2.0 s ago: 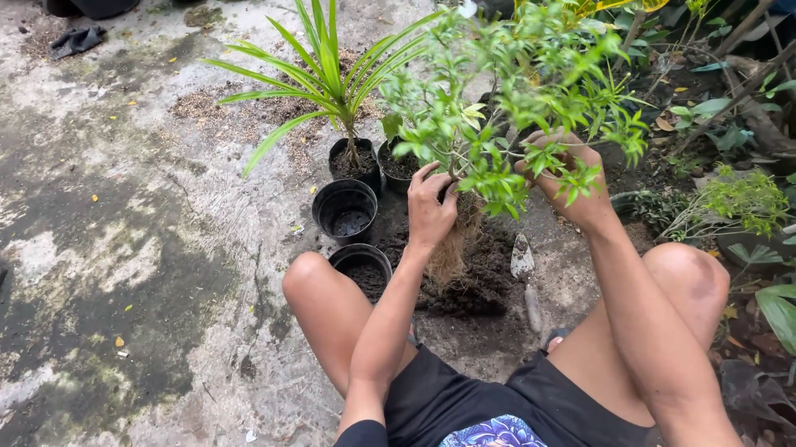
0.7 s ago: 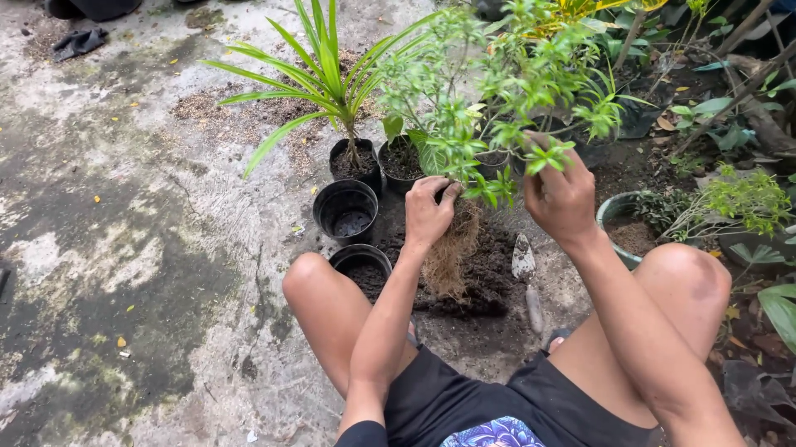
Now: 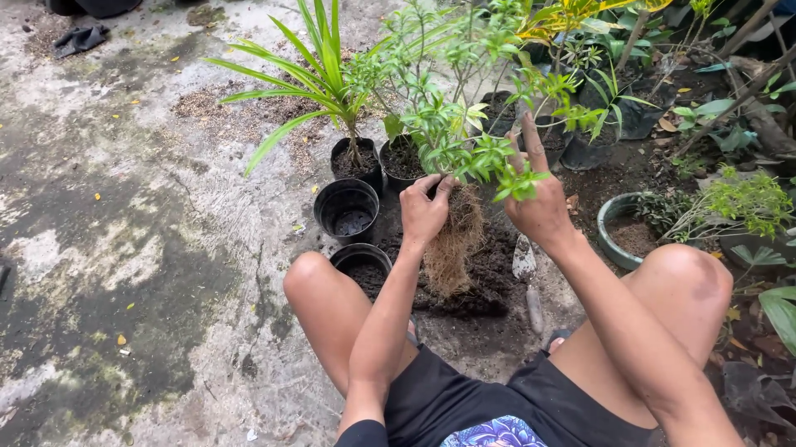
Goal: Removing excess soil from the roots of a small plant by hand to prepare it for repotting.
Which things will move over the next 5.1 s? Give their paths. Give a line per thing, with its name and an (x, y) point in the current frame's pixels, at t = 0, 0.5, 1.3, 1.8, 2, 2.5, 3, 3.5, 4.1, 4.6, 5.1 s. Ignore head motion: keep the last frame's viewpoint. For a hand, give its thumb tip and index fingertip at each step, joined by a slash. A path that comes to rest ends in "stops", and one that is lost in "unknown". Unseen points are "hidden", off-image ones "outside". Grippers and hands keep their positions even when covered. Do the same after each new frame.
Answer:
small leafy plant with bare roots: (456, 171) (456, 172) (456, 171) (456, 172) (456, 173) (456, 172) (456, 172) (450, 176) (460, 184) (452, 188) (439, 171)
left hand: (452, 179)/(455, 182) (452, 181)/(452, 182) (453, 182)/(451, 184) (454, 181)/(450, 183) (454, 181)/(450, 183) (452, 182)/(448, 182) (451, 183)/(446, 181) (441, 188)/(443, 185) (454, 197)/(452, 203) (446, 197)/(441, 188) (443, 184)/(441, 178)
right hand: (515, 170)/(504, 127) (514, 171)/(508, 127) (518, 181)/(501, 129) (515, 184)/(500, 131) (513, 184)/(499, 134) (503, 181)/(493, 144) (509, 177)/(492, 147) (543, 184)/(531, 187) (502, 170)/(498, 163) (525, 170)/(515, 180) (510, 215)/(504, 208)

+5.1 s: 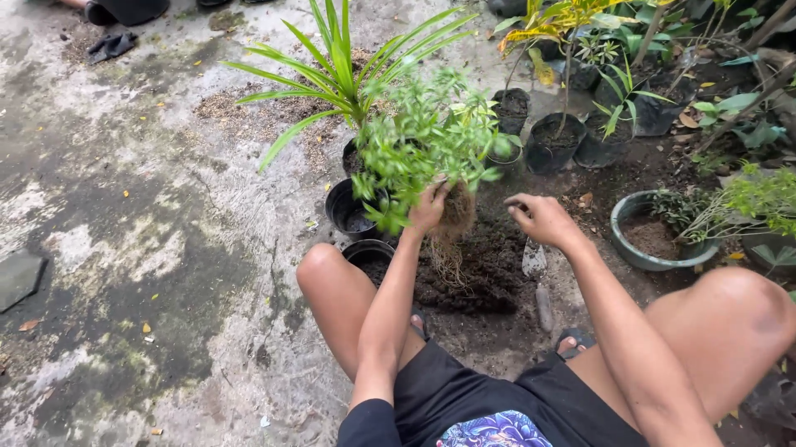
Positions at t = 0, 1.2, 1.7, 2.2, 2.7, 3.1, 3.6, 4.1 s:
small leafy plant with bare roots: (445, 171) (513, 93) (503, 107) (495, 138) (476, 154) (482, 166) (456, 150) (442, 161)
left hand: (448, 184)/(447, 178) (507, 77)/(514, 84) (509, 108)/(520, 103) (499, 144)/(509, 140) (474, 160)/(483, 160) (487, 168)/(477, 170) (460, 155)/(470, 154) (445, 157)/(452, 160)
right hand: (511, 212)/(506, 206) (514, 212)/(510, 200) (542, 170)/(519, 161) (483, 206)/(503, 146) (543, 183)/(526, 178) (492, 209)/(504, 176) (498, 201)/(505, 186) (513, 199)/(517, 181)

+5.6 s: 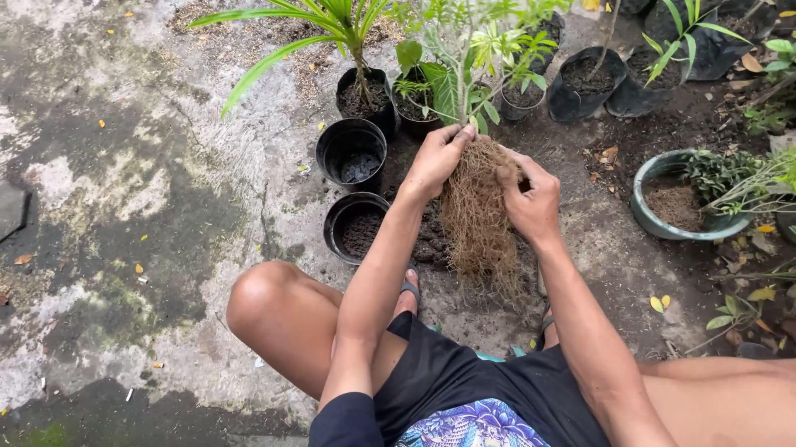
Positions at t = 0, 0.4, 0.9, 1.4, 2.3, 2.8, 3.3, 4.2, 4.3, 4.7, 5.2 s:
small leafy plant with bare roots: (468, 127) (469, 130) (467, 133) (457, 127) (464, 126) (504, 121) (512, 122) (494, 130) (498, 127) (492, 129) (485, 127)
left hand: (481, 125)/(487, 134) (473, 134)/(473, 142) (471, 140)/(473, 154) (461, 132)/(464, 149) (470, 129)/(473, 146) (509, 181)/(489, 130) (495, 178)/(495, 132) (503, 144)/(510, 140) (503, 135)/(517, 140) (505, 141)/(514, 138) (492, 135)/(501, 133)
right hand: (493, 169)/(495, 152) (514, 159)/(503, 150) (510, 162)/(508, 140) (473, 203)/(478, 176) (494, 183)/(514, 149) (528, 164)/(535, 132) (550, 163)/(555, 142) (532, 164)/(518, 137) (527, 161)/(520, 133) (505, 162)/(533, 123) (491, 171)/(521, 125)

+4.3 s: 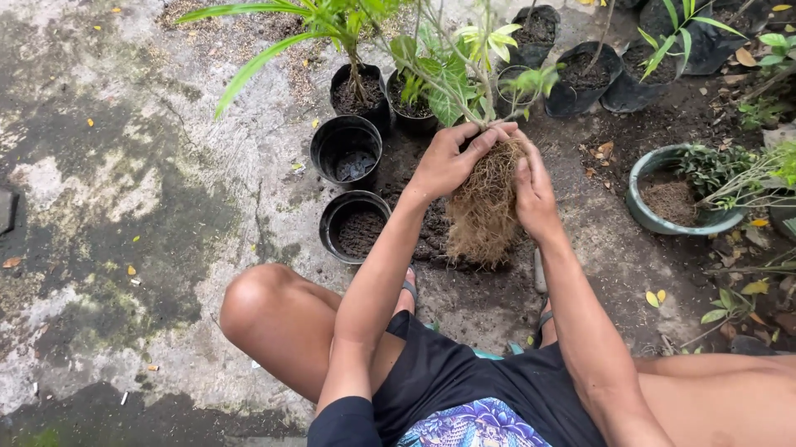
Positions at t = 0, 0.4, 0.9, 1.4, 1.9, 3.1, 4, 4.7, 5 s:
small leafy plant with bare roots: (490, 124) (484, 126) (477, 124) (464, 116) (462, 116) (460, 113) (456, 117) (457, 115) (473, 126)
left hand: (495, 132)/(510, 137) (497, 138)/(507, 135) (485, 133)/(493, 130) (475, 121)/(485, 119) (469, 118)/(477, 117) (465, 114)/(476, 117) (461, 117)/(473, 121) (474, 125)/(479, 123) (487, 137)/(495, 136)
right hand: (520, 158)/(512, 129) (498, 159)/(525, 120) (483, 169)/(513, 122) (479, 174)/(491, 142) (470, 188)/(484, 136) (465, 200)/(479, 144) (449, 206)/(450, 148) (555, 159)/(562, 118) (505, 156)/(500, 120)

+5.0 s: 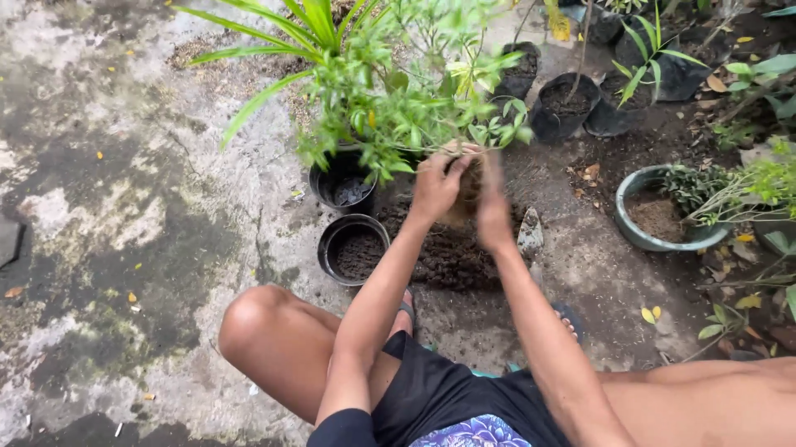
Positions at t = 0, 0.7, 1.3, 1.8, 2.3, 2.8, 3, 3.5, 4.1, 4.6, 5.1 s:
small leafy plant with bare roots: (458, 147) (476, 151) (491, 151) (485, 156) (483, 157) (492, 147) (493, 150) (489, 147) (487, 147) (480, 147) (467, 143)
left hand: (471, 156)/(478, 155) (483, 166)/(490, 165) (492, 162)/(490, 154) (486, 163)/(489, 150) (487, 161)/(489, 149) (487, 158)/(492, 151) (490, 158)/(498, 147) (492, 161)/(497, 154) (491, 158)/(498, 152) (486, 155)/(491, 150) (466, 148)/(475, 147)
right hand: (488, 173)/(483, 140) (545, 164)/(526, 147) (513, 169)/(502, 150) (548, 168)/(531, 137) (570, 174)/(557, 147) (468, 201)/(503, 142) (472, 195)/(500, 152) (607, 169)/(594, 144) (553, 176)/(538, 139) (564, 174)/(548, 140) (522, 174)/(503, 138)

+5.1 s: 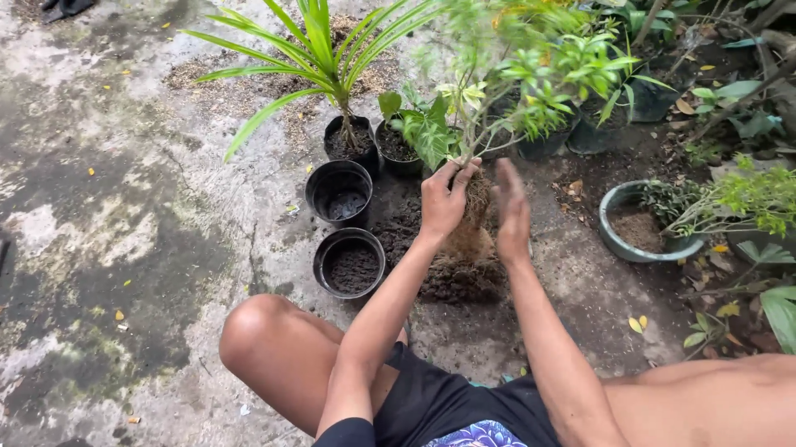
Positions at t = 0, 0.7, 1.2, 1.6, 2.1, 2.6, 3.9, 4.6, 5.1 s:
small leafy plant with bare roots: (470, 159) (476, 166) (485, 163) (490, 167) (488, 173) (487, 174) (471, 172) (481, 178) (477, 179)
left hand: (470, 163)/(477, 163) (481, 171)/(488, 172) (491, 170)/(499, 175) (493, 186)/(484, 172) (473, 186)/(470, 180) (448, 185)/(457, 183) (477, 191)/(471, 192) (479, 186)/(483, 181) (476, 187)/(479, 183)
right hand: (523, 188)/(504, 156) (485, 201)/(488, 165) (512, 195)/(520, 160) (463, 213)/(507, 168) (507, 194)/(518, 180) (495, 200)/(489, 195) (485, 209)/(480, 195) (483, 199)/(495, 191) (490, 198)/(484, 189)

